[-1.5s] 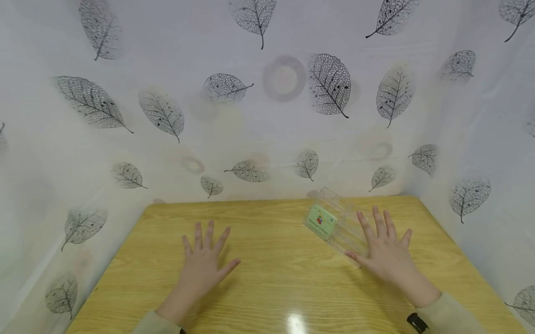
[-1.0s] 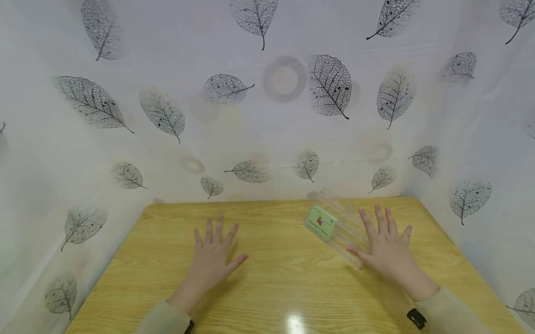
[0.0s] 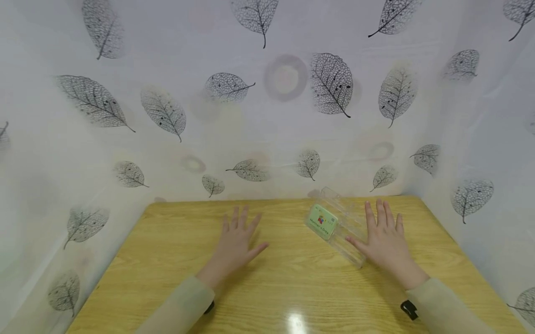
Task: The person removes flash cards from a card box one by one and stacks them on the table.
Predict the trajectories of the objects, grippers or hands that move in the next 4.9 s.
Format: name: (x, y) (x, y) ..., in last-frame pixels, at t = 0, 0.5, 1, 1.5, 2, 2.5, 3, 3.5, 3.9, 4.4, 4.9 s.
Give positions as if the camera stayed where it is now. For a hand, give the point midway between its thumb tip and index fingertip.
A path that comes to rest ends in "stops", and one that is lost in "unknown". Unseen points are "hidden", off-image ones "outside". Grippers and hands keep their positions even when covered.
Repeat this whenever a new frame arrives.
clear plastic card box: (344, 228) (344, 228) (344, 228) (341, 228) (332, 231) (323, 232) (314, 234) (307, 236) (302, 237) (298, 239) (294, 240)
green Mother's Day flash card: (323, 220) (323, 220) (323, 220) (320, 221) (310, 225) (302, 229) (295, 234) (289, 239) (285, 241) (282, 244) (278, 246)
left hand: (264, 229) (276, 225) (285, 223) (293, 220) (293, 219) unknown
right hand: (357, 220) (353, 221) (350, 224) (347, 225) (337, 228) (328, 230) (321, 233) (314, 234) (310, 235) (306, 235) (303, 234)

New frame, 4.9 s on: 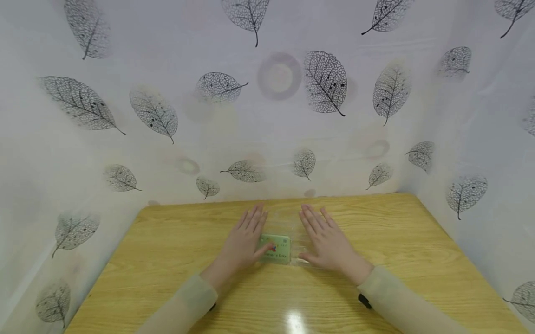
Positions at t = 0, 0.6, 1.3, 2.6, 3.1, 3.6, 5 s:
left hand: (269, 228) (264, 234) (259, 235) (256, 233) (251, 231) (242, 225) (245, 239)

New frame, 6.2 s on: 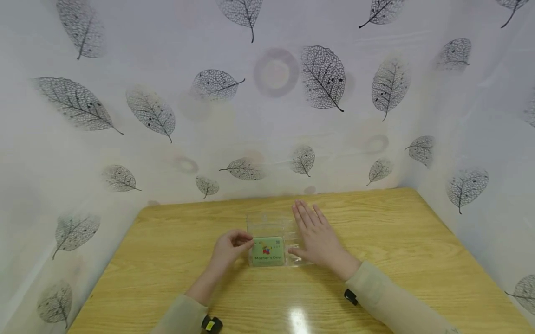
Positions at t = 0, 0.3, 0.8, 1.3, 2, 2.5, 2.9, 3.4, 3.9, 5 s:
green Mother's Day flash card: (267, 250) (268, 251) (267, 250) (265, 248) (263, 244) (259, 242) (255, 241) (249, 241) (241, 240) (228, 244)
left hand: (252, 242) (252, 242) (252, 241) (250, 238) (248, 235) (244, 233) (241, 231) (236, 229) (228, 227) (214, 232)

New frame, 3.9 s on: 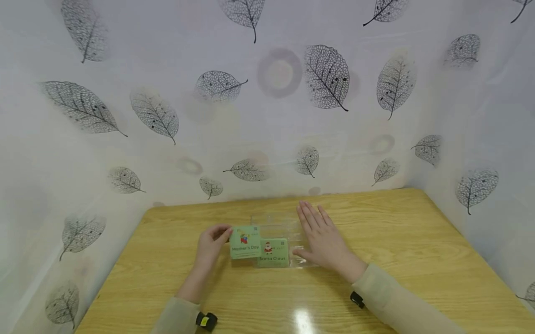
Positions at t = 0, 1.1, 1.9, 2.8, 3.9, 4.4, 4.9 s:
green Mother's Day flash card: (245, 241) (232, 245) (228, 249) (230, 250) (230, 251) stops
left hand: (231, 229) (218, 234) stops

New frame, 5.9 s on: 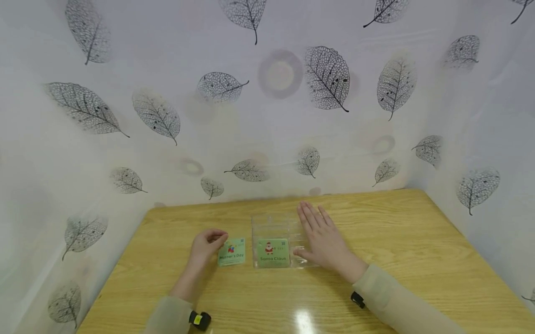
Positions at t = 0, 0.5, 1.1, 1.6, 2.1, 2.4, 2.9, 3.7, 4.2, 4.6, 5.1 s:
left hand: (224, 237) (230, 238) (236, 240) (242, 242) (246, 243) (249, 243) (251, 244) (254, 245) stops

